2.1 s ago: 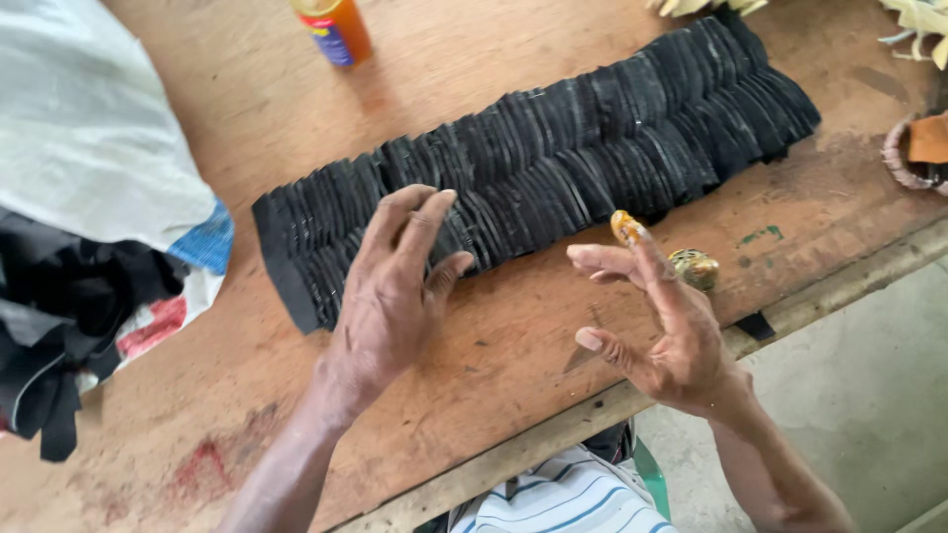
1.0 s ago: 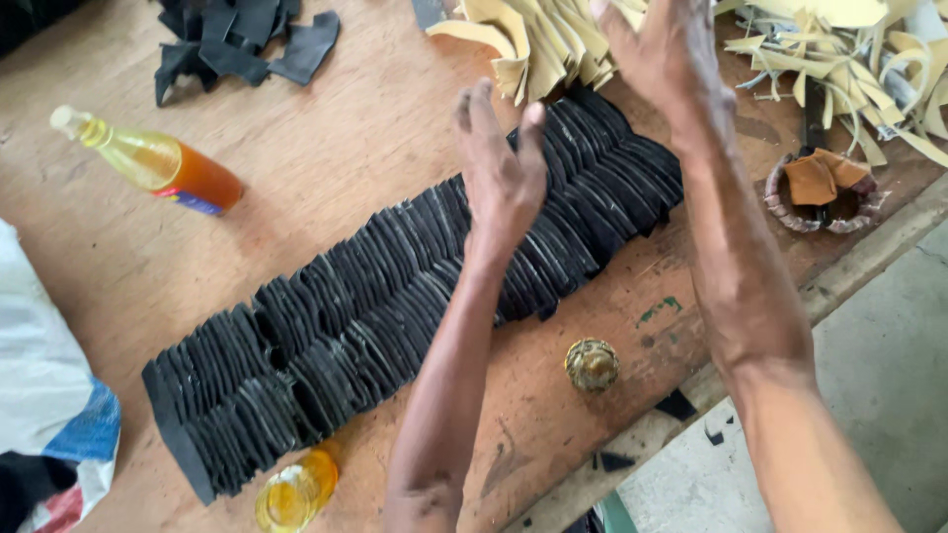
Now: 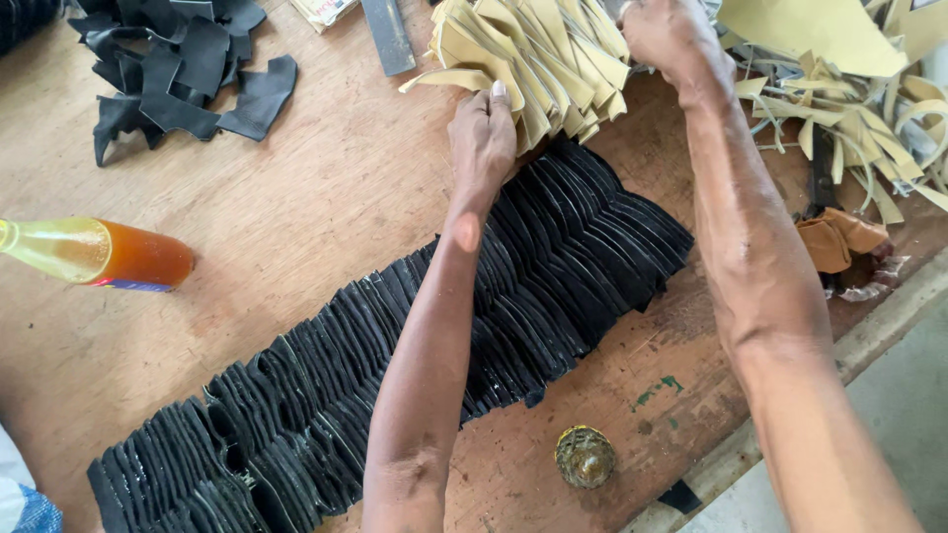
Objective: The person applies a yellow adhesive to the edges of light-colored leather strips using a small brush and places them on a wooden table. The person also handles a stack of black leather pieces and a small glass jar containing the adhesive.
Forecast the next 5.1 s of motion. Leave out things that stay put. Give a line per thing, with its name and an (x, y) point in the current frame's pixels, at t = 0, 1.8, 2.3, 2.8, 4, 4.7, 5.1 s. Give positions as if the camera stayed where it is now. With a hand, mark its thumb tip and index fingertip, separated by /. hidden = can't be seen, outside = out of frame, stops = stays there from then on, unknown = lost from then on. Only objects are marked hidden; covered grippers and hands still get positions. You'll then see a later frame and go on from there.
bundle of tan leather strips: (530, 62) (528, 78) (514, 164) (270, 523) outside outside outside
left hand: (501, 56)/(506, 80) (499, 28)/(457, 3) (407, 151)/(397, 105) (258, 519)/(278, 442) outside outside outside

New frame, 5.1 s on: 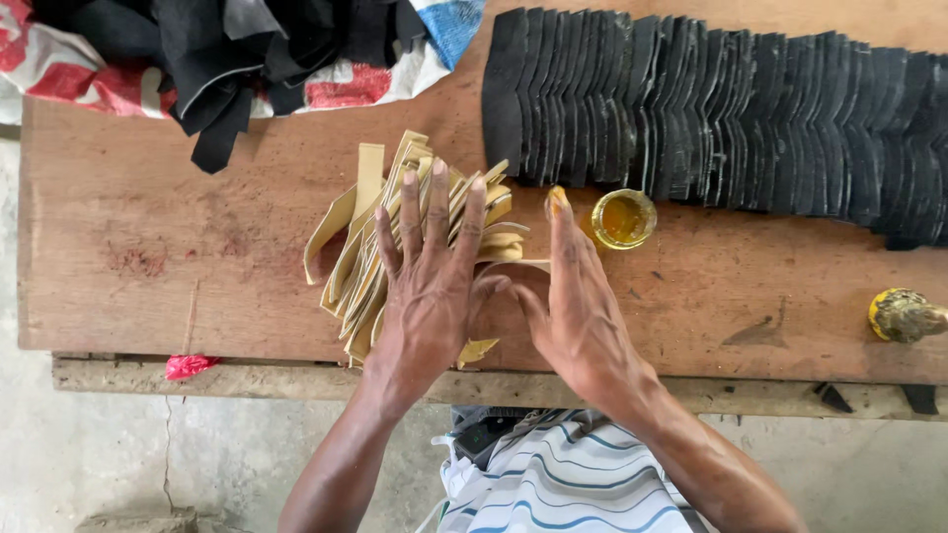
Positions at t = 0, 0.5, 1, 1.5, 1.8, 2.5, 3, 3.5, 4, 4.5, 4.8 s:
bundle of tan leather strips: (407, 249) (386, 235) stops
single tan leather strip: hidden hidden outside outside outside outside (862, 54) (541, 297) (475, 266) (514, 256) (517, 279)
left hand: (505, 278)/(477, 185) (768, 261)/(873, 168) outside outside outside outside (772, 145)/(811, 99) (524, 338)/(539, 309) (461, 287)/(461, 271) (555, 294)/(576, 249) (665, 61)/outside
right hand: (518, 295)/(567, 201) (821, 255)/outside outside outside outside outside (885, 121)/outside (571, 365)/(592, 265) (488, 297)/(494, 201) (672, 336)/(719, 248) (721, 338)/(727, 282)

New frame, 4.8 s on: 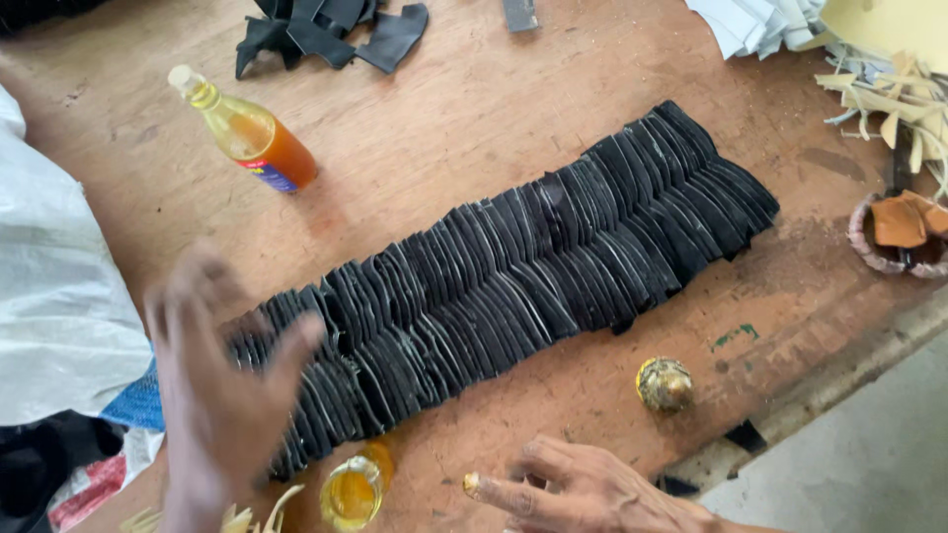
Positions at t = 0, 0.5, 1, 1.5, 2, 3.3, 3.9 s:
row of black leather pieces: (496, 281) (496, 281) (496, 281) (505, 272) (488, 250) (376, 239) (376, 239)
bottle of amber adhesive: (255, 141) (242, 116) (264, 138) stops
glue-crusted yellow lid: (665, 385) (665, 385) (665, 385) (665, 385) (665, 385) (665, 385) (620, 406)
left hand: (312, 337)/(220, 278) (302, 129)/(224, 93) (352, 325)/(303, 255) (413, 418)/(349, 316) (410, 395)/(337, 287) (376, 345)/(319, 251) (403, 510)/(301, 417)
right hand: (519, 521)/(476, 486) (508, 432)/(471, 375) (579, 365)/(591, 243) (632, 312)/(684, 193) (599, 286)/(654, 174) (539, 275)/(555, 172) (620, 440)/(622, 347)

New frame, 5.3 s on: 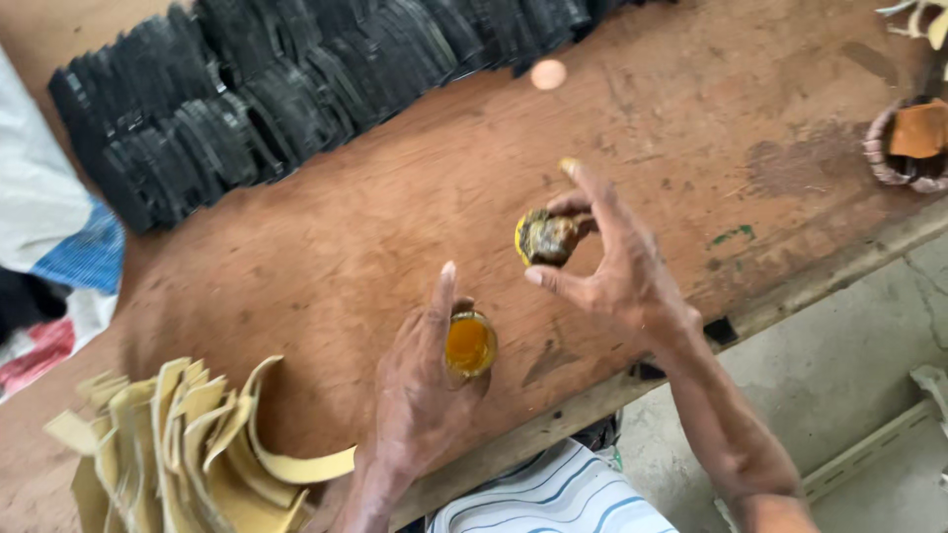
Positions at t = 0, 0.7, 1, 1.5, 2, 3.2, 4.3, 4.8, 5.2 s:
bundle of tan leather strips: (170, 459) (170, 459) (170, 459) (170, 459) (221, 440) (301, 408) (316, 399) (414, 340) (404, 322)
single tan leather strip: (267, 459) (267, 459) (267, 459) (267, 459) (267, 459) (267, 459) (370, 381) (491, 328) (500, 339)
small glass jar of adhesive: (467, 343) (472, 352) (484, 346) (502, 289) (519, 287) (519, 287) (519, 287) (519, 287) (542, 296)
glue-crusted yellow lid: (545, 237) (728, 208) (787, 176) stops
left hand: (478, 368)/(430, 262) (496, 376)/(435, 277) (456, 386)/(402, 312) (394, 452)/(309, 411) (183, 452)/(93, 436) (368, 369)/(323, 313) (313, 405)/(242, 365) (403, 331)/(325, 283) (507, 318)/(495, 284)
right hand: (530, 277)/(572, 161) (701, 233)/(768, 175) (693, 257)/(767, 189) (482, 324)/(519, 208) (325, 492)/(289, 405) (470, 327)/(521, 217) (378, 481)/(371, 365) (451, 408)/(483, 310) (536, 342)/(598, 251)

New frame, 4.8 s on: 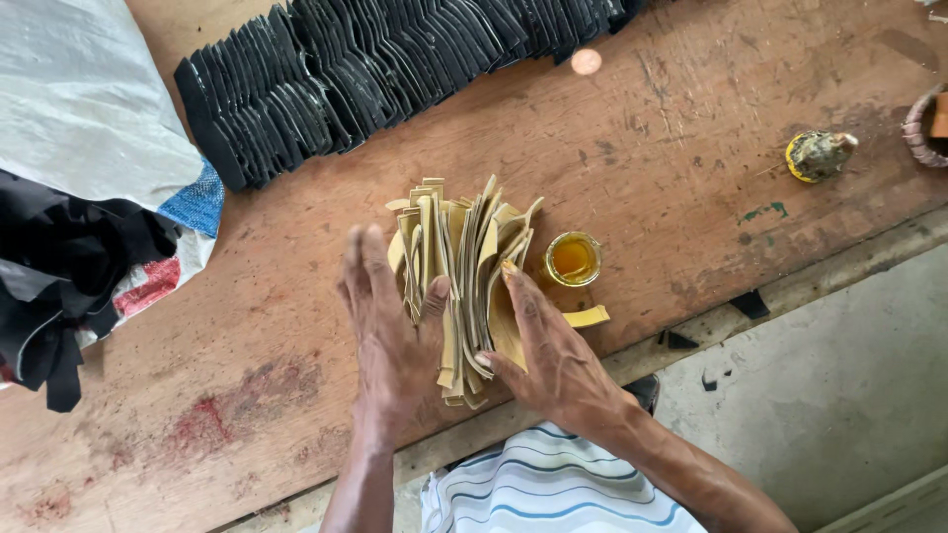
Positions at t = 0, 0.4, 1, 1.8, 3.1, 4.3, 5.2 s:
bundle of tan leather strips: (456, 289) (448, 275) (434, 274) (423, 265) stops
single tan leather strip: (526, 289) (533, 302) (512, 288) (514, 293) (540, 267) (549, 260) (546, 243)
small glass jar of adhesive: (572, 259) (573, 259) (638, 233) (626, 259) stops
left hand: (448, 281)/(384, 234) (540, 281)/(530, 250) (496, 270)/(486, 192) (519, 279)/(522, 258) (536, 265)/(528, 179) (543, 277)/(538, 169) (544, 266)/(531, 152)
right hand: (486, 359)/(519, 270) (567, 307)/(627, 215) (613, 262)/(693, 172) (607, 314)/(666, 210) (691, 306)/(738, 214) (583, 319)/(573, 237) (576, 311)/(572, 272)

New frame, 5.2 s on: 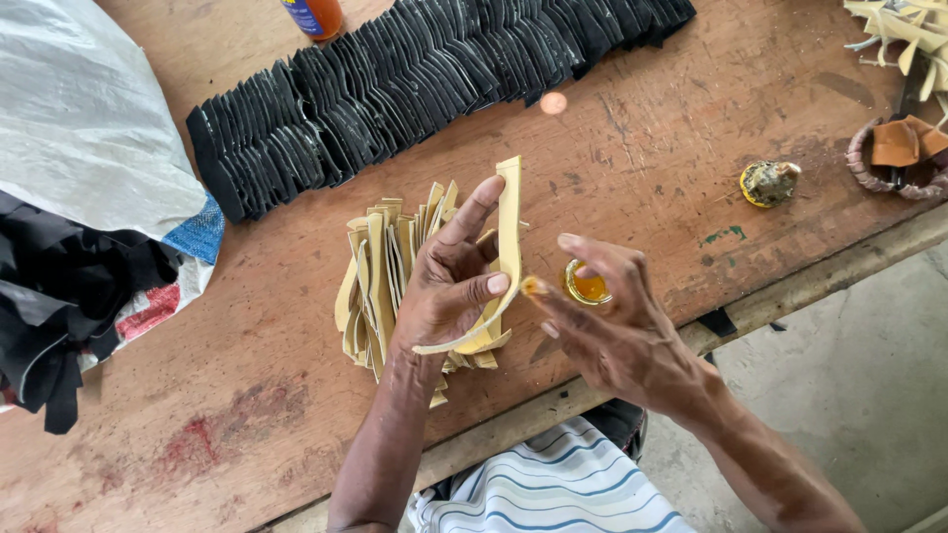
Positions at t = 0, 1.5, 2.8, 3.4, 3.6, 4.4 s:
single tan leather strip: (510, 266) (514, 241) (475, 184) (497, 200) (492, 197) (544, 246)
left hand: (509, 287)/(497, 186) (511, 284)/(496, 186) (493, 271)/(459, 167) (503, 285)/(484, 183) (498, 279)/(478, 179) (514, 325)/(530, 231)
right hand: (545, 331)/(532, 291) (542, 318)/(539, 274) (535, 327)/(522, 284) (526, 269)/(530, 208) (521, 286)/(513, 233) (581, 288)/(599, 255)

